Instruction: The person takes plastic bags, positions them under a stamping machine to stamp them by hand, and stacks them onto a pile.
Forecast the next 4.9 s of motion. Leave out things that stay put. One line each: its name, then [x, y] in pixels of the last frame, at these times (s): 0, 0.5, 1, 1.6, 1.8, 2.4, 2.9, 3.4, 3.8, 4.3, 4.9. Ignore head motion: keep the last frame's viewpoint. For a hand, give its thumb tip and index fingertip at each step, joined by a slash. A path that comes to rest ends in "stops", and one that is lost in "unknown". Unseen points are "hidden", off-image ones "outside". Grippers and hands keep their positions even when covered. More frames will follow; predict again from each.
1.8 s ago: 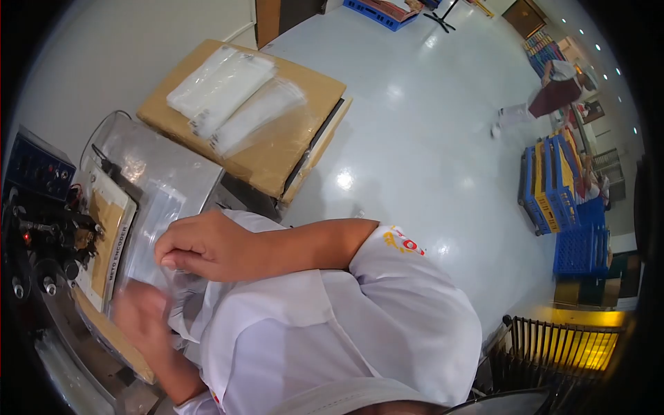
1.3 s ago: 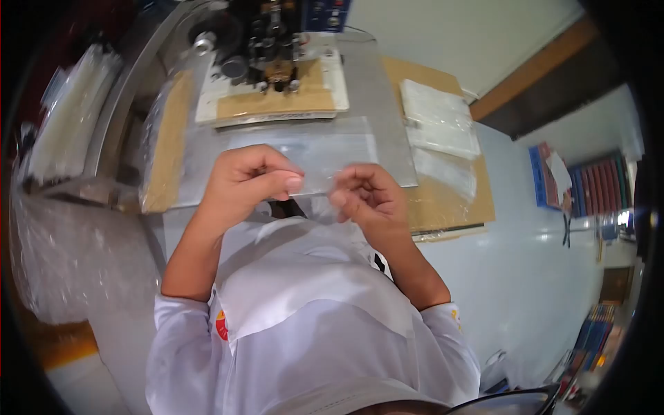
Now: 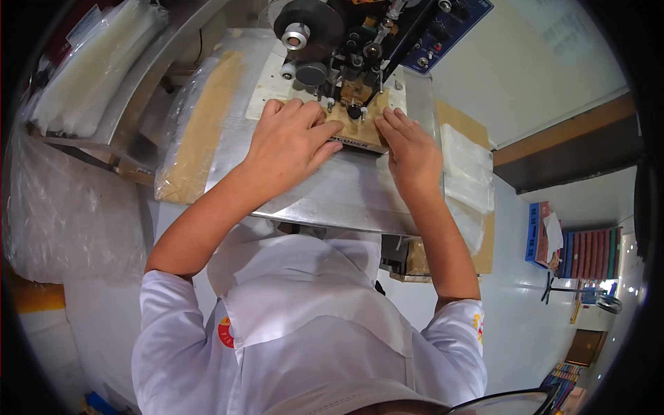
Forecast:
clear plastic bag: [353, 127] [449, 141] [452, 219] [478, 235] [478, 235] hidden hidden hidden hidden hidden hidden
clear plastic bag: hidden hidden [350, 183] [362, 195] [362, 222] [358, 175] [361, 140] [357, 129] [361, 128] [456, 216] [473, 230]
clear plastic bag: hidden hidden hidden hidden hidden hidden hidden hidden hidden [360, 182] [365, 197]
left hand: [334, 148]/[338, 128] [312, 200]/[324, 166] [295, 184]/[305, 174] [364, 219]/[385, 198] [352, 253]/[347, 238] [329, 175]/[332, 167] [332, 167]/[339, 148] [334, 149]/[337, 124] [332, 157]/[337, 127] [301, 195]/[312, 171] [336, 208]/[339, 199]
right hand: [393, 144]/[381, 120] [458, 150]/[451, 125] [451, 222]/[451, 210] [389, 220]/[395, 210] [384, 231]/[385, 225] [393, 209]/[385, 196] [398, 160]/[388, 143] [394, 142]/[383, 127] [400, 140]/[390, 124] [456, 221]/[456, 210] [411, 211]/[414, 191]

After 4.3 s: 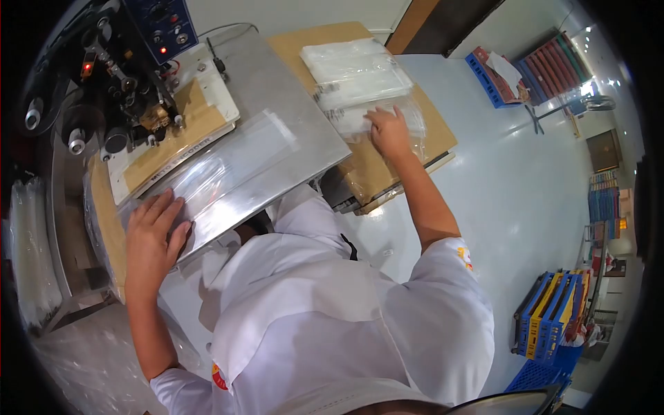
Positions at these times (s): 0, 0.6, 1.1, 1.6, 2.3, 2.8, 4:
clear plastic bag: [223, 174] [206, 195] [196, 214] [174, 172] [166, 146] [254, 74] [393, 124]
left hand: [185, 226]/[177, 202] [190, 225]/[184, 217] [195, 237]/[181, 241] [150, 201]/[145, 183] [170, 170]/[160, 151] [175, 212]/[163, 187] [139, 270]/[123, 258]
right hand: [374, 123]/[367, 114] [235, 179]/[217, 161] [205, 213]/[194, 208] [219, 146]/[200, 142] [212, 120]/[193, 120] [268, 63]/[249, 60] [180, 252]/[170, 236]

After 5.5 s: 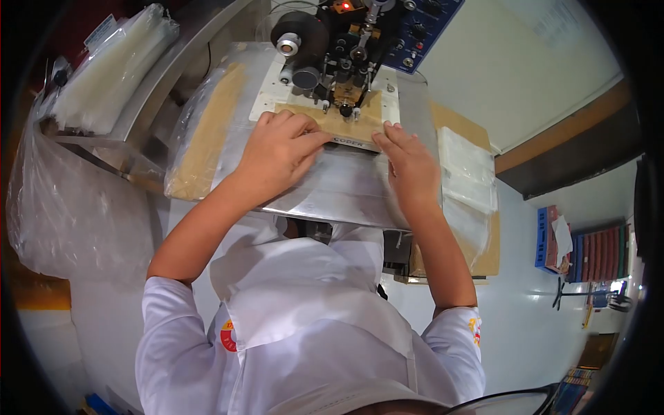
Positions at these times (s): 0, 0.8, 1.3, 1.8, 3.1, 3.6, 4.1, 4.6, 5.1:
clear plastic bag: [351, 137] [357, 124] [463, 212] [467, 218] [476, 216] hidden hidden hidden hidden
clear plastic bag: hidden hidden [365, 179] [365, 179] [322, 213] [351, 149] [350, 141] [356, 125] [446, 146]
left hand: [316, 153]/[329, 138] [324, 144]/[335, 124] [299, 197]/[311, 164] [293, 189]/[307, 174] [305, 211]/[301, 203] [326, 138]/[327, 129] [321, 152]/[325, 136] [330, 139]/[335, 120] [306, 192]/[319, 161]
right hand: [392, 156]/[378, 137] [397, 138]/[382, 119] [465, 216]/[462, 204] [472, 217]/[477, 204] [354, 227]/[353, 211] [368, 163]/[374, 143] [382, 159]/[374, 139] [389, 134]/[378, 116] [462, 153]/[453, 133]

